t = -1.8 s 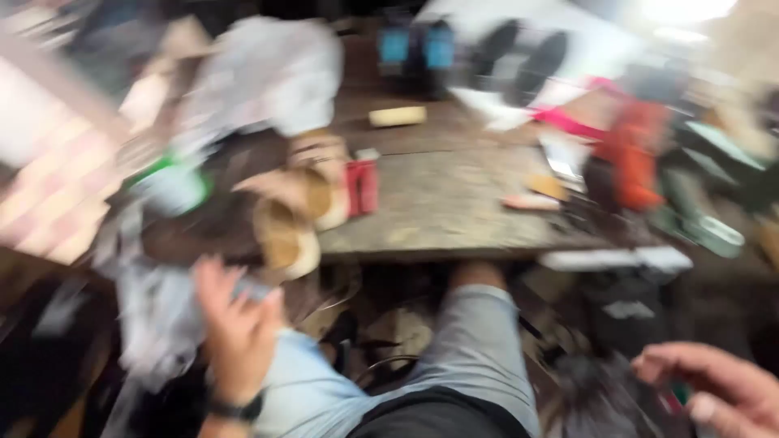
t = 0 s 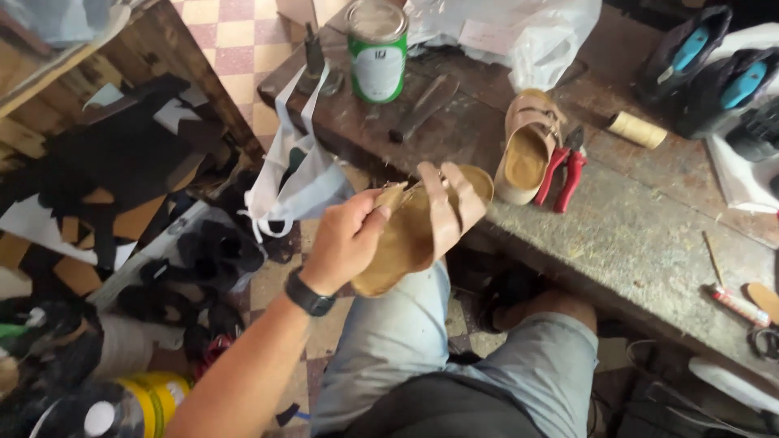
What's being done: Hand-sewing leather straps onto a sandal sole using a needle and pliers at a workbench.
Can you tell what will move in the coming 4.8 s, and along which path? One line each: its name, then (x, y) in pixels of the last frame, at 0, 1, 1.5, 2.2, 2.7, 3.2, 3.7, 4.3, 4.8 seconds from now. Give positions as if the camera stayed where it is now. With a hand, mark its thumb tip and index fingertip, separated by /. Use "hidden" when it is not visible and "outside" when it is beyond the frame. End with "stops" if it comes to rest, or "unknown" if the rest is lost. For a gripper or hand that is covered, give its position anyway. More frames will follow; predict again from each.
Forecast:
pink buckled sandal: (420, 229) (418, 303) (418, 309) (426, 308) stops
needle with white thread: hidden hidden hidden (480, 323) (448, 307) (442, 301) (441, 300) hidden hidden
left hand: (389, 209)/(395, 197) (408, 285)/(414, 277) (414, 280)/(412, 290) (425, 281)/(423, 287) (419, 290)/(423, 285) (419, 284)/(421, 283) (419, 283)/(419, 280) (421, 303)/(424, 299) (415, 283)/(422, 281)

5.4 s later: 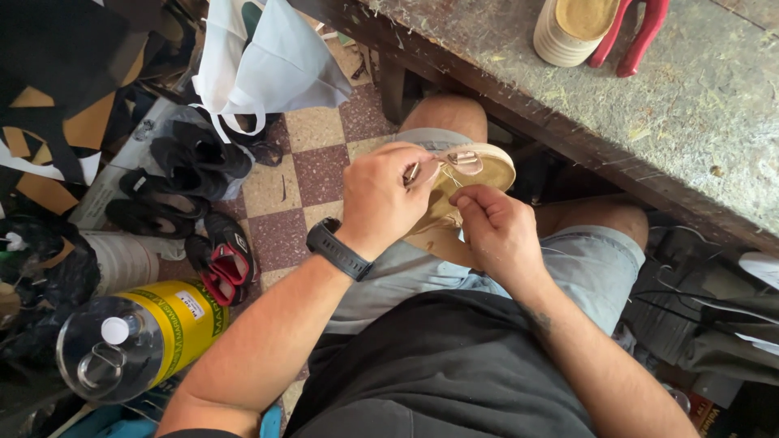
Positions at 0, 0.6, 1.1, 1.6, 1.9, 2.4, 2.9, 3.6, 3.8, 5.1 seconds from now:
left hand: (435, 166)/(432, 158) (437, 191)/(445, 180) (438, 199)/(449, 188) (438, 198)/(449, 191) (437, 199)/(449, 191) (439, 162)/(438, 160) (439, 154)/(435, 163) (443, 157)/(438, 163) (444, 159)/(440, 164) (442, 205)/(454, 193)
right hand: (466, 201)/(453, 203) (469, 205)/(458, 230) (469, 193)/(460, 219) (467, 196)/(462, 219) (465, 196)/(461, 216) (472, 206)/(453, 212) (468, 211)/(447, 212) (470, 215)/(450, 219) (469, 214)/(450, 214) (471, 217)/(458, 243)

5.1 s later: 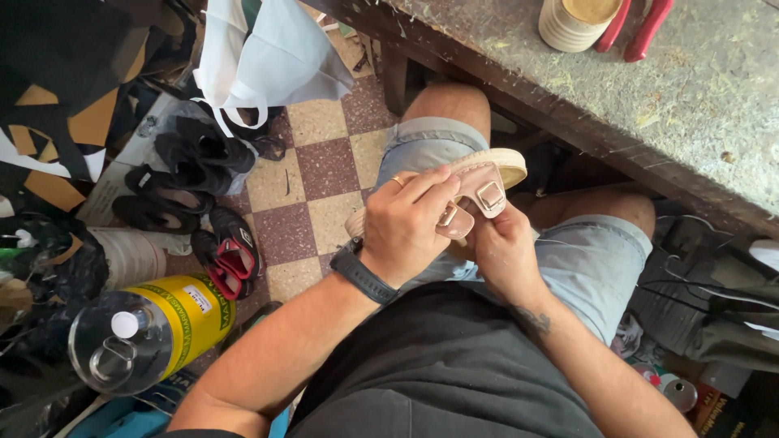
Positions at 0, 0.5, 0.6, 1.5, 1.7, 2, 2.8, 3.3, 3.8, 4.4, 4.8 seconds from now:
left hand: (445, 196)/(457, 184) (445, 194)/(457, 182) (446, 194)/(457, 181) (445, 196)/(459, 182) (444, 198)/(458, 180) (445, 201)/(458, 182) (442, 198)/(457, 179) (439, 178)/(452, 166) (440, 177)/(455, 168) (441, 184)/(456, 173) (446, 192)/(459, 177)
right hand: (475, 208)/(462, 234) (475, 197)/(459, 207) (470, 198)/(456, 208) (468, 210)/(456, 237) (478, 220)/(467, 243) (483, 208)/(468, 231) (467, 201)/(454, 209) (470, 204)/(455, 219) (472, 205)/(459, 211) (474, 211)/(464, 233) (478, 201)/(467, 227)

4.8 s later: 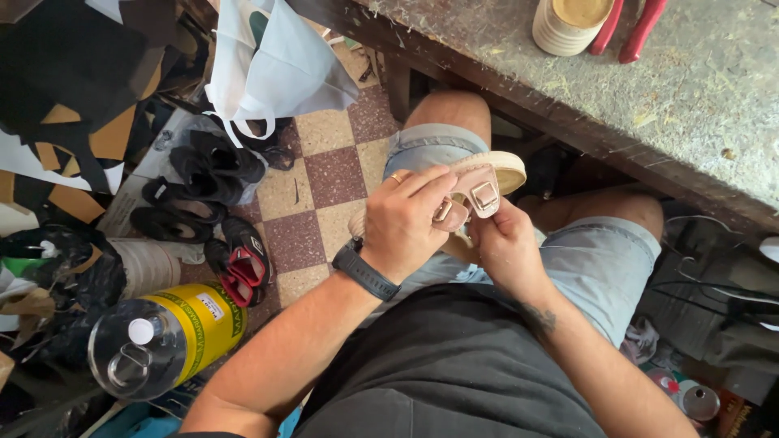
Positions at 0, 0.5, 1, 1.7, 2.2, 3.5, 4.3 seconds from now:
red-handled pliers: (632, 22) (632, 22) (632, 22) outside (692, 133) (502, 226) (493, 237)
needle with white thread: hidden hidden hidden (480, 198) (470, 191) (475, 234) (467, 239)
left hand: (445, 195)/(456, 180) (441, 194)/(455, 180) (441, 197)/(455, 180) (447, 161)/(438, 168) (441, 157)/(424, 185) (452, 173)/(450, 177) (454, 186)/(457, 180)
right hand: (479, 204)/(469, 229) (471, 202)/(460, 219) (466, 195)/(451, 208) (574, 58)/outside (656, 189)/(669, 94) (508, 265)/(496, 199) (492, 268)/(486, 207)

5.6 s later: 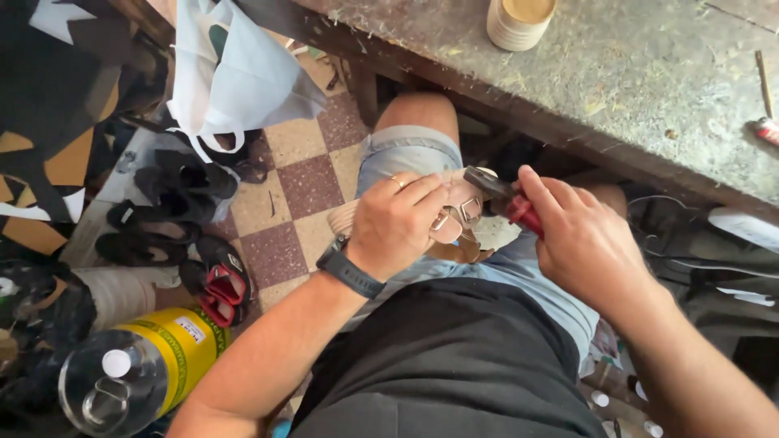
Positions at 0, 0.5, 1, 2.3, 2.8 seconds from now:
pink buckled sandal: (438, 214) (430, 217) (434, 219) (437, 216) (404, 226)
red-handled pliers: (516, 203) (505, 205) (505, 190) (680, 57) (680, 57)
needle with white thread: hidden hidden hidden (472, 241) (443, 206)
left hand: (437, 197)/(448, 192) (437, 199)/(445, 191) (440, 210)/(442, 202) (441, 215)/(462, 196) (430, 198)/(437, 187)
right hand: (550, 241)/(524, 174) (545, 231)/(510, 171) (512, 205)/(502, 157) (467, 119)/(451, 129) (458, 185)/(449, 177)

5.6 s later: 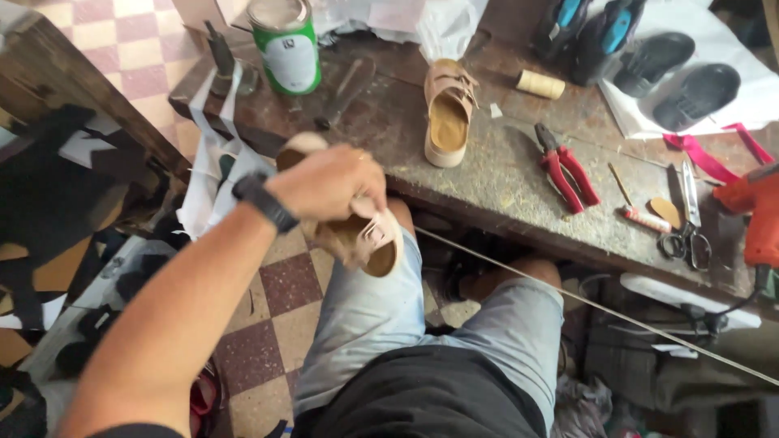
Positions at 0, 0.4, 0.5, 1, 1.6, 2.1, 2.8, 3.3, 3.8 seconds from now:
pink buckled sandal: (347, 213) (380, 194) (384, 183) (383, 173) stops
needle with white thread: hidden (581, 322) (598, 334) (710, 340) (530, 267) (520, 270) (480, 249) (567, 257) hidden
left hand: (365, 210)/(384, 214) (412, 194)/(416, 211) (418, 182)/(411, 192) (511, 314)/(517, 301) (468, 281)/(473, 276) (427, 254)/(428, 259) (485, 194)/(426, 232) (430, 226)/(419, 186) (396, 251)/(384, 223)

